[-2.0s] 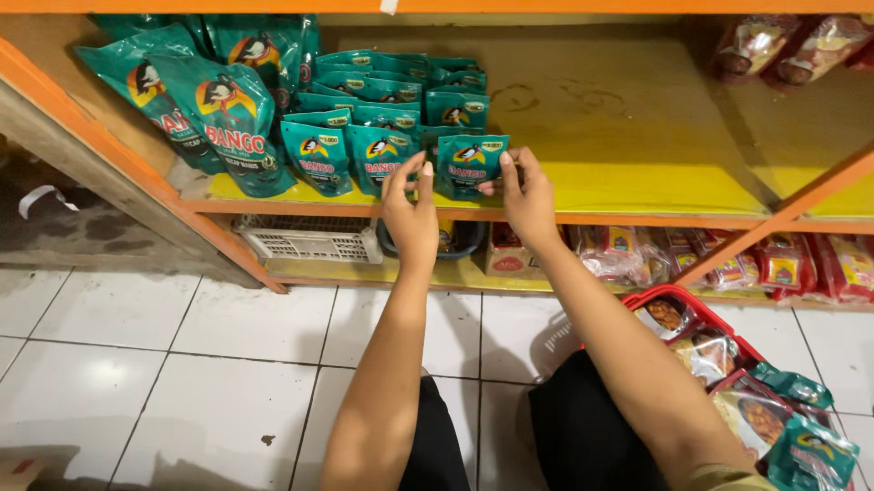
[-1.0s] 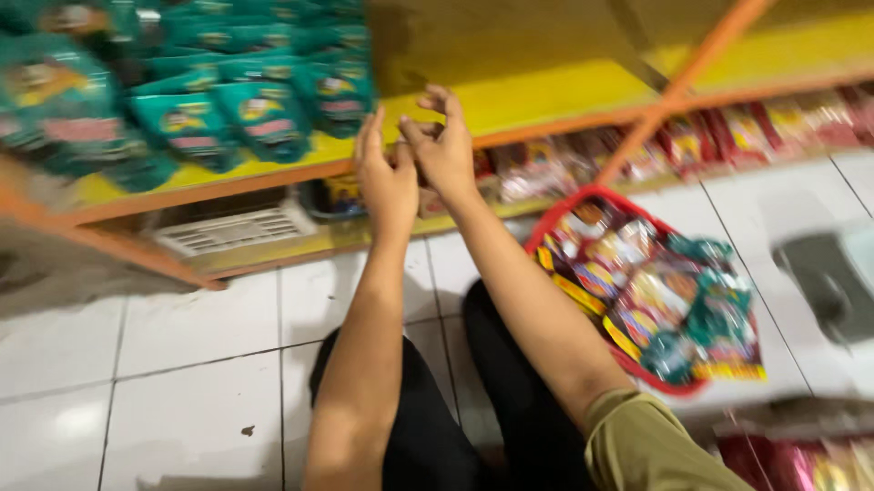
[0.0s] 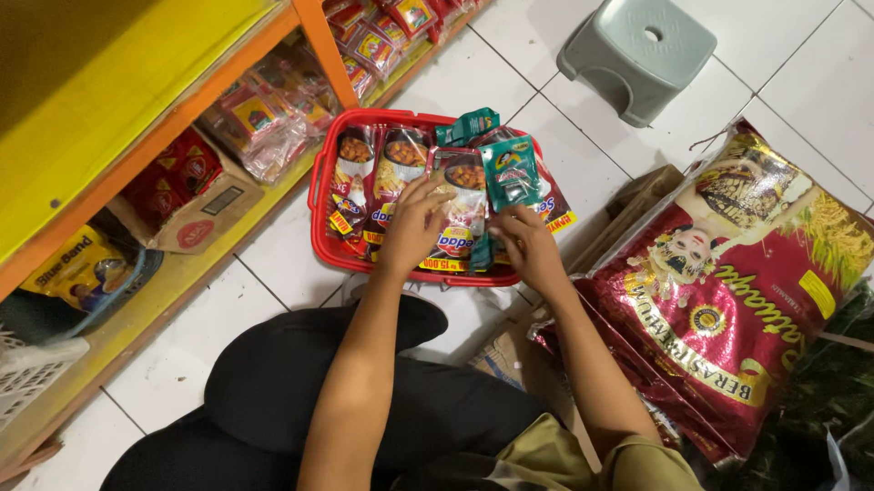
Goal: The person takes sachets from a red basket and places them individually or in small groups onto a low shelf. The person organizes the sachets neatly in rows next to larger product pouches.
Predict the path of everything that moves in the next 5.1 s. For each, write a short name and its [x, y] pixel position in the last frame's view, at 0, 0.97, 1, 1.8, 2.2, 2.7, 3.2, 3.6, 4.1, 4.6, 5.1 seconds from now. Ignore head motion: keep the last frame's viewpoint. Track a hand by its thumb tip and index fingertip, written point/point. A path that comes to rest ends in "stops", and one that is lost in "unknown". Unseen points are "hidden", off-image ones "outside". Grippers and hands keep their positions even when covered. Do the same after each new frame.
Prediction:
small green Bango sachet: [488, 245] [468, 198] [453, 194] outside outside outside outside outside outside outside outside
small green Bango sachet: [511, 173] [374, 200] [353, 195] outside outside outside outside outside outside outside outside
left hand: [445, 215]/[450, 199] [344, 199]/[355, 190] [322, 199]/[333, 190] outside outside outside outside outside outside outside outside
right hand: [496, 236]/[491, 227] [477, 198]/[488, 186] [465, 200]/[477, 187] outside outside outside outside outside outside outside outside

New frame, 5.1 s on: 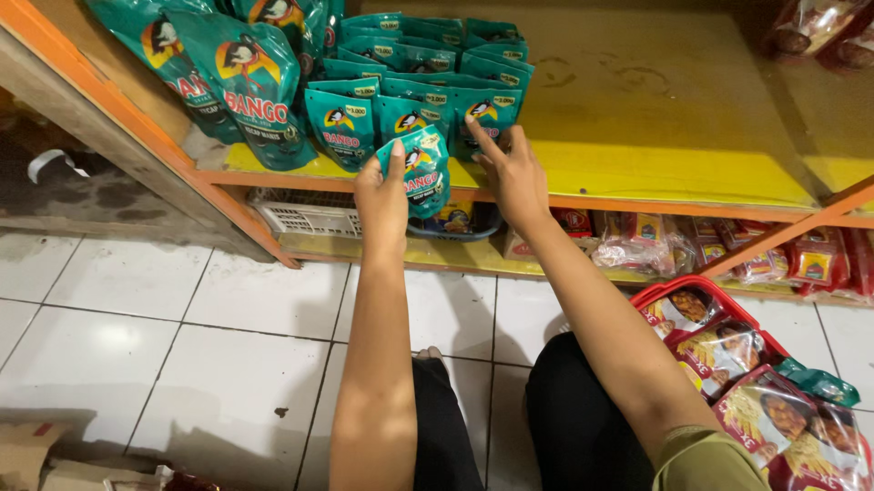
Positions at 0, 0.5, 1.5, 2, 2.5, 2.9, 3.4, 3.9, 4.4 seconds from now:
small green Bango sachet: [418, 172] [418, 170] [478, 152] [479, 142] [472, 143] stops
small green Bango sachet: [817, 382] [817, 382] [817, 382] [817, 382] [817, 382] [817, 382] [819, 398] [782, 417] [744, 332]
left hand: [396, 144]/[412, 148] [398, 141]/[414, 144] [429, 144]/[434, 130] [449, 165]/[450, 151] [545, 189]/[544, 176] [819, 428]/[834, 394] [780, 389]/[787, 367] [766, 386]/[758, 382] [726, 299]/[720, 293]
right hand: [479, 160]/[468, 118] [493, 142]/[522, 128] [511, 141]/[513, 132] [482, 176]/[506, 145] [566, 172]/[592, 145] [828, 410]/[848, 397] [833, 399]/[841, 398] [811, 427]/[795, 419] [788, 323]/[797, 315]

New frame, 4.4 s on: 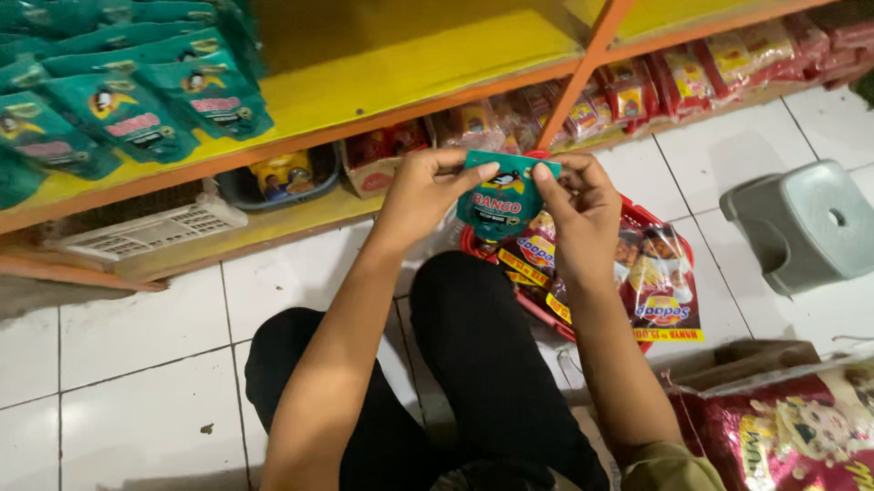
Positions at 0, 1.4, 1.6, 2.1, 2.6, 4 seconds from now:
small green Bango sachet: [503, 195] [221, 151] [236, 149] [247, 149] [144, 137] [138, 121]
left hand: [493, 173]/[494, 170] [173, 162]/[121, 130] [179, 148]/[126, 121] [177, 161]/[123, 128] [134, 171]/[125, 159] [155, 157]/[114, 141]
right hand: [542, 174]/[548, 165] [244, 138]/[255, 137] [259, 133]/[268, 134] [267, 131]/[277, 132] [164, 124]/[165, 104] [171, 155]/[155, 124]

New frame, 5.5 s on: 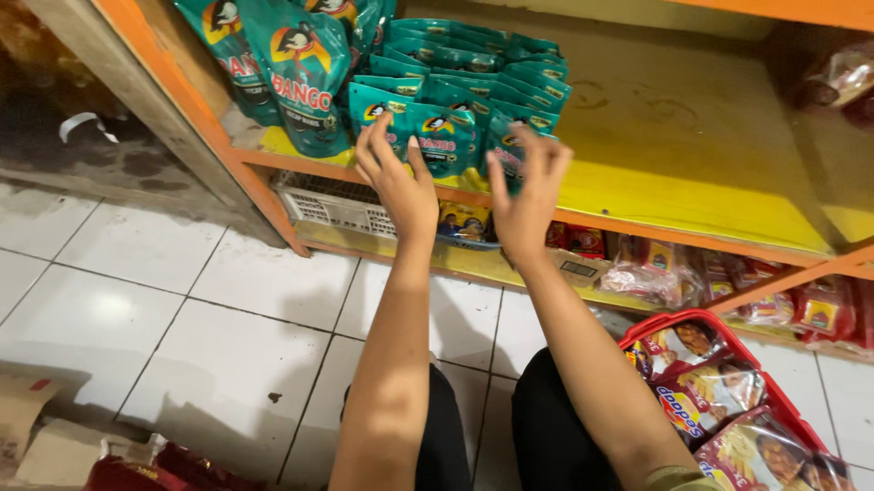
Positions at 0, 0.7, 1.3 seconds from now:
left hand: [413, 142]/[388, 116] [472, 167]/[468, 96] [480, 164]/[472, 96]
right hand: [493, 158]/[516, 133] [514, 165]/[535, 158] [514, 171]/[541, 159]

